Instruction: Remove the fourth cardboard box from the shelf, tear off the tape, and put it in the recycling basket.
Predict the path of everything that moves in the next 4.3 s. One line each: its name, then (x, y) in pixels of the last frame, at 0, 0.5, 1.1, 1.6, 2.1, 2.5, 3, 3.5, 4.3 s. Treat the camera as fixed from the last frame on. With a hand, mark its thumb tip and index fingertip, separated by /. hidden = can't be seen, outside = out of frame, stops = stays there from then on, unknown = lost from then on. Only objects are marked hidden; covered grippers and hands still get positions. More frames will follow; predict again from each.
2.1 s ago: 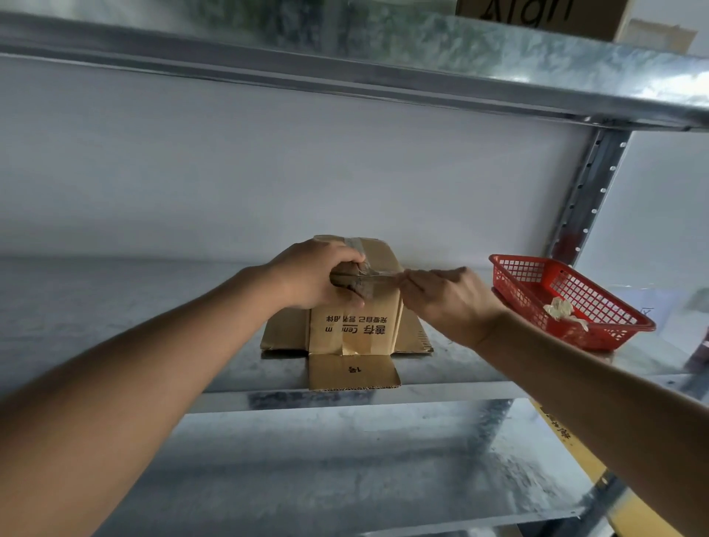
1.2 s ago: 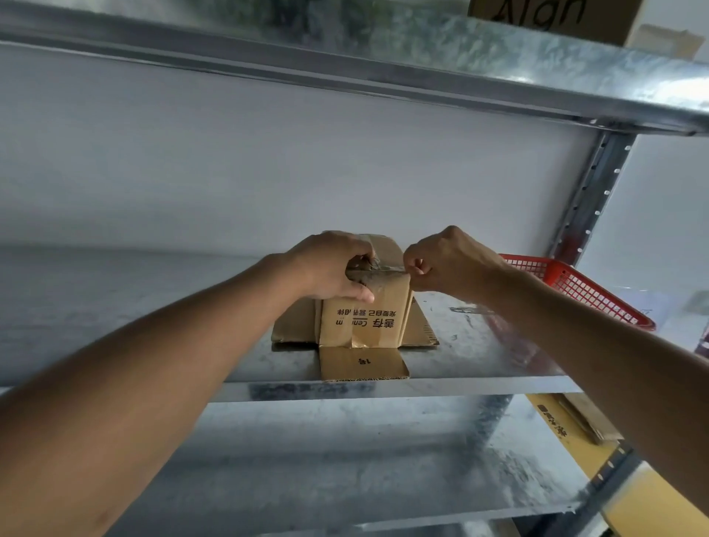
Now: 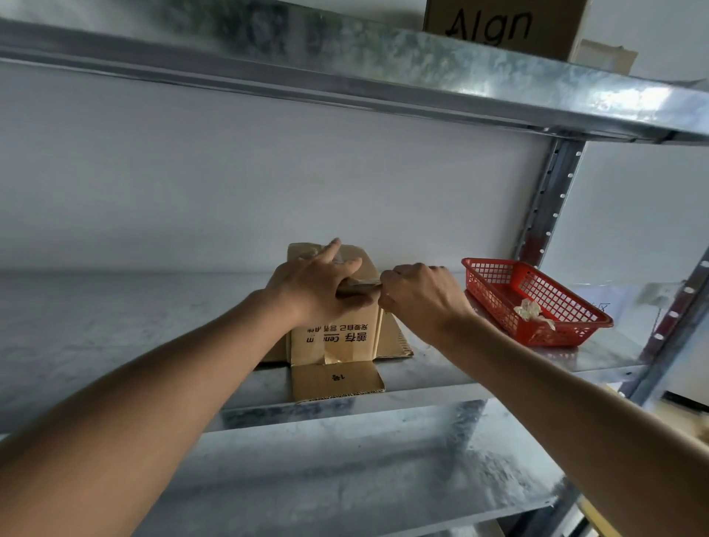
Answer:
left hand: (375, 297)/(361, 258) (375, 300)/(365, 259) (374, 298)/(366, 256) (375, 294)/(368, 255) (374, 299)/(369, 256) (376, 295)/(369, 263) (374, 295)/(367, 265) (376, 296)/(375, 268) (378, 295)/(371, 274)
right hand: (390, 298)/(398, 296) (391, 276)/(391, 273) (389, 295)/(391, 285) (388, 286)/(386, 279) (377, 289)/(372, 279) (385, 269)/(377, 273) (390, 267)/(376, 276) (376, 271)/(378, 274) (385, 261)/(378, 266)

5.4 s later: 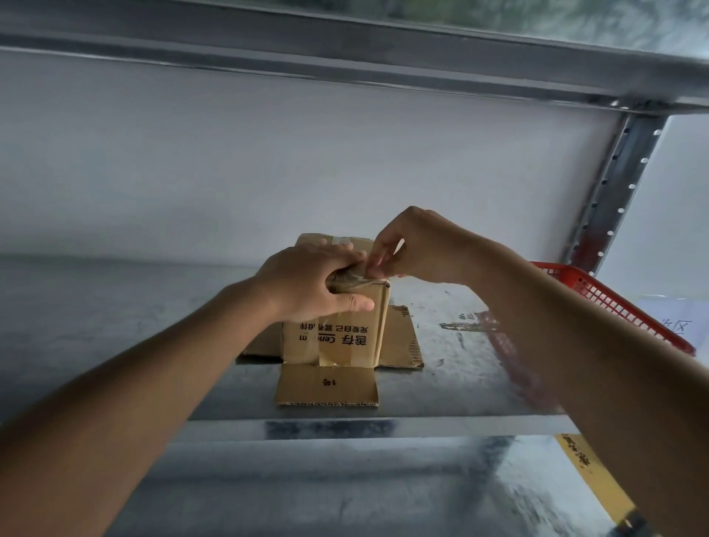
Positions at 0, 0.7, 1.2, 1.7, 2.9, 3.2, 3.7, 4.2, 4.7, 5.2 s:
strip of clear packing tape: (358, 275) (357, 278) (357, 274) (364, 276) (361, 273) (356, 274) (366, 278) (369, 279) (368, 279) (374, 280)
left hand: (375, 301)/(368, 256) (375, 302)/(365, 270) (375, 302)/(365, 255) (375, 303)/(366, 249) (373, 303)/(374, 272) (373, 306)/(369, 282) (374, 300)/(373, 251) stops
right hand: (370, 272)/(368, 270) (369, 271)/(367, 279) (385, 276)/(377, 274) (389, 275)/(375, 268) (380, 266)/(375, 276) (388, 273)/(381, 279) (396, 281)/(389, 264) (391, 283)/(391, 283) (393, 280)/(388, 282) (409, 287)/(400, 275)

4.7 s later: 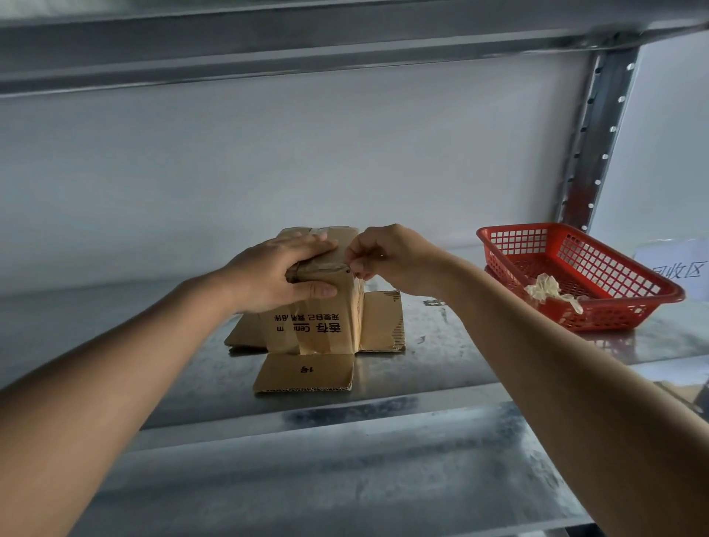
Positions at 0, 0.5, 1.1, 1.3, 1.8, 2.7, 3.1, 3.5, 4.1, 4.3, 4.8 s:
small brown cardboard box: (312, 311) (315, 310) (316, 310) (317, 309) (347, 308) (356, 298) (348, 301) (347, 301) (347, 305) (345, 306) (340, 300)
strip of clear packing tape: (332, 267) (337, 268) (342, 267) (345, 268) (374, 249) (383, 251) (371, 266) (370, 251) (338, 259) (333, 261) (330, 275)
left hand: (336, 288)/(335, 240) (340, 288)/(340, 238) (346, 285)/(340, 238) (342, 284)/(339, 237) (356, 251)/(352, 241) (352, 237)/(366, 231) (350, 237)/(365, 231) (350, 235)/(363, 230) (332, 250)/(358, 231) (327, 253)/(355, 228) (339, 241)/(358, 230)
right hand: (356, 265)/(351, 267) (371, 270)/(361, 259) (361, 278)/(363, 275) (370, 274)/(368, 279) (405, 236)/(398, 234) (407, 228)/(403, 228) (377, 275)/(373, 253) (408, 253)/(387, 247) (345, 262)/(351, 235) (334, 271)/(340, 259) (331, 278)/(326, 270)

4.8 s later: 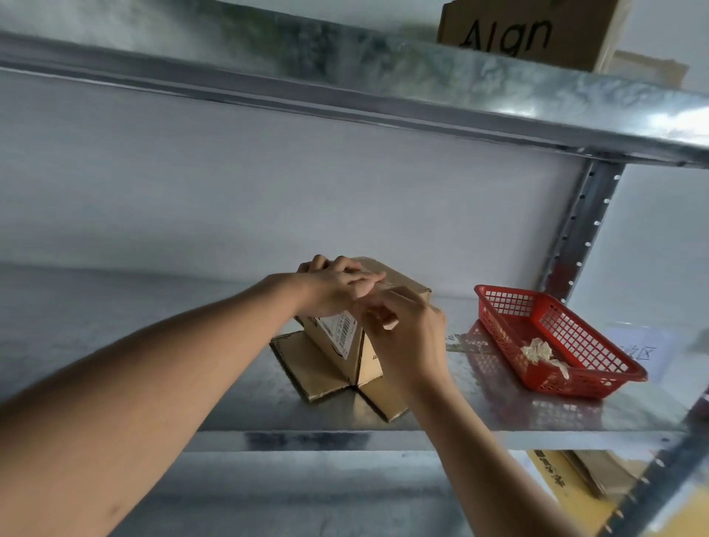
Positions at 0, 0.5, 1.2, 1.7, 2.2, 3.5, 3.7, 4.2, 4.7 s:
small brown cardboard box: (357, 330) (362, 332) (450, 344) (469, 342) (461, 338) stops
strip of clear packing tape: (360, 307) (404, 306) (510, 278) (545, 313) (535, 349) (554, 332) (534, 339) (544, 345) hidden
left hand: (368, 277)/(383, 269) (374, 278)/(387, 271) (464, 326)/(461, 286) (466, 321)/(478, 293) (446, 318)/(473, 290) (445, 318)/(471, 290) (444, 320)/(471, 291) (446, 324)/(471, 294) (471, 327)/(472, 292)
right hand: (361, 310)/(359, 302) (403, 303)/(404, 304) (510, 272)/(506, 255) (538, 295)/(541, 297) (534, 341)/(527, 335) (547, 310)/(554, 304) (534, 326)/(536, 327) (532, 315)/(530, 313) (495, 309)/(486, 294)

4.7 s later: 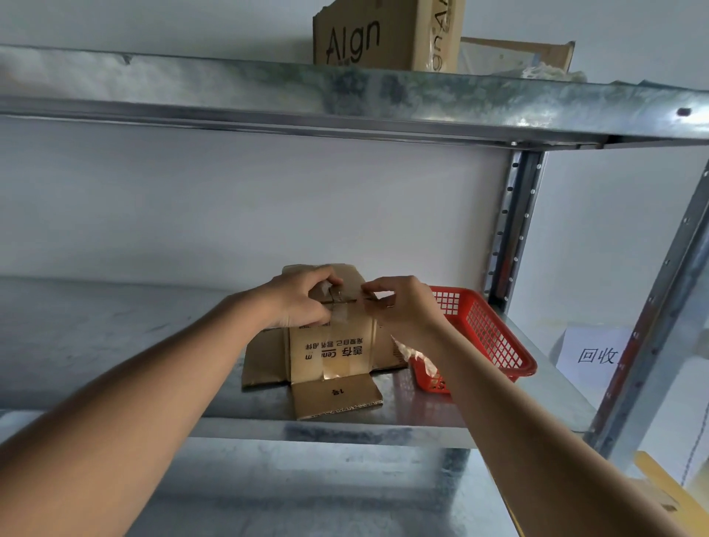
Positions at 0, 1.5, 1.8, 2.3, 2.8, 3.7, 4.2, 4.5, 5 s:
small brown cardboard box: (328, 335) (217, 322) (225, 323) (224, 332) stops
left hand: (330, 319)/(345, 285) (238, 272)/(244, 268) (239, 278)/(263, 270) (235, 278)/(257, 271) stops
right hand: (363, 302)/(362, 287) (241, 268)/(246, 271) (239, 323)/(258, 286) (251, 318)/(261, 292) (275, 304)/(271, 296) (302, 305)/(271, 304) (299, 310)/(266, 307) (289, 287)/(282, 282) (276, 310)/(274, 303)

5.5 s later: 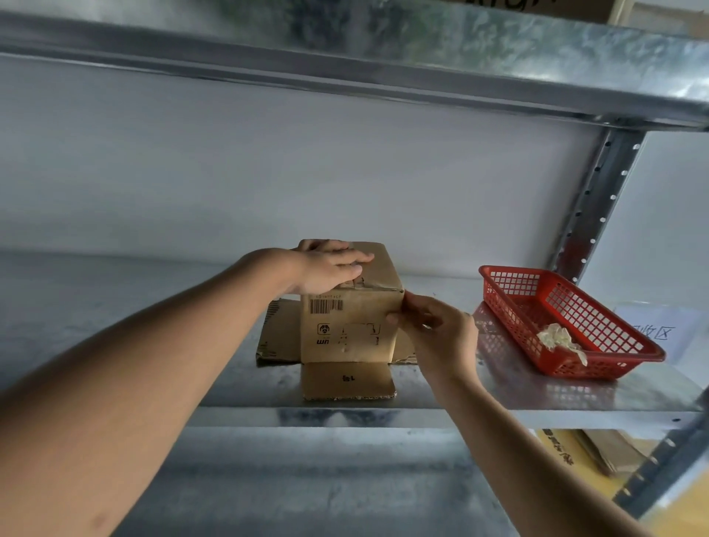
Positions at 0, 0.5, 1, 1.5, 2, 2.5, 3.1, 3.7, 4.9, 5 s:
right hand: (391, 319)/(402, 296) (407, 305)/(406, 293) (408, 303)/(404, 289) (400, 301)/(397, 283) (404, 298)/(402, 282) (408, 300)/(411, 290) (405, 303)/(404, 293) (406, 300)/(404, 308) (416, 304)/(415, 312) (414, 305)/(416, 312)

